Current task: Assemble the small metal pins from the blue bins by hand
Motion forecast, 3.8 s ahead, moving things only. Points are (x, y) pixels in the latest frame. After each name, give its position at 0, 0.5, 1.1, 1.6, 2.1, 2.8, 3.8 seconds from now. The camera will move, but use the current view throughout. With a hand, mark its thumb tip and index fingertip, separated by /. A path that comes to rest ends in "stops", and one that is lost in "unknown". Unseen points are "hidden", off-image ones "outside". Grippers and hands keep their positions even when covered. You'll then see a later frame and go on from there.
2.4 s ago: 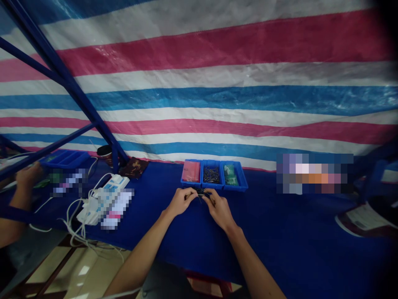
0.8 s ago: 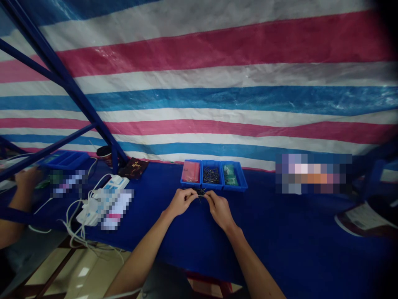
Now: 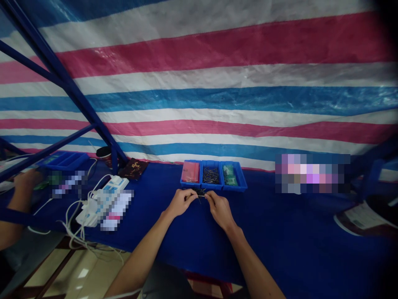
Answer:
small metal pin: (202, 196) (204, 194) (217, 181) hidden hidden hidden hidden
right hand: (207, 195)/(205, 199) (209, 194)/(207, 197) (220, 182)/(220, 177) (200, 202)/(202, 201) (202, 200)/(202, 201) (204, 200)/(204, 202) (203, 198)/(199, 195)

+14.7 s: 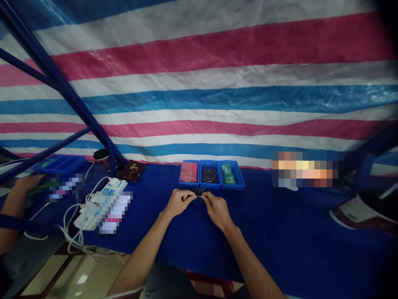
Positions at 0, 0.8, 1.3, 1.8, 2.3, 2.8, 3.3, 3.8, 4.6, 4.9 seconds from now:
small metal pin: (200, 197) (200, 196) (200, 196) (199, 196) (199, 196) (199, 196) (207, 187) (206, 193) stops
left hand: (196, 196)/(196, 198) (195, 196)/(196, 197) (195, 195)/(195, 197) (195, 195)/(195, 197) (195, 196)/(196, 197) (195, 195)/(195, 197) (191, 192)/(192, 193) (189, 192)/(190, 192) (190, 192)/(190, 192) (192, 192)/(193, 190)
right hand: (204, 196)/(201, 198) (204, 196)/(201, 198) (203, 197)/(201, 197) (203, 198)/(201, 195) (204, 196)/(201, 199) (203, 197)/(201, 197) (211, 188)/(210, 188) (209, 192)/(208, 192) stops

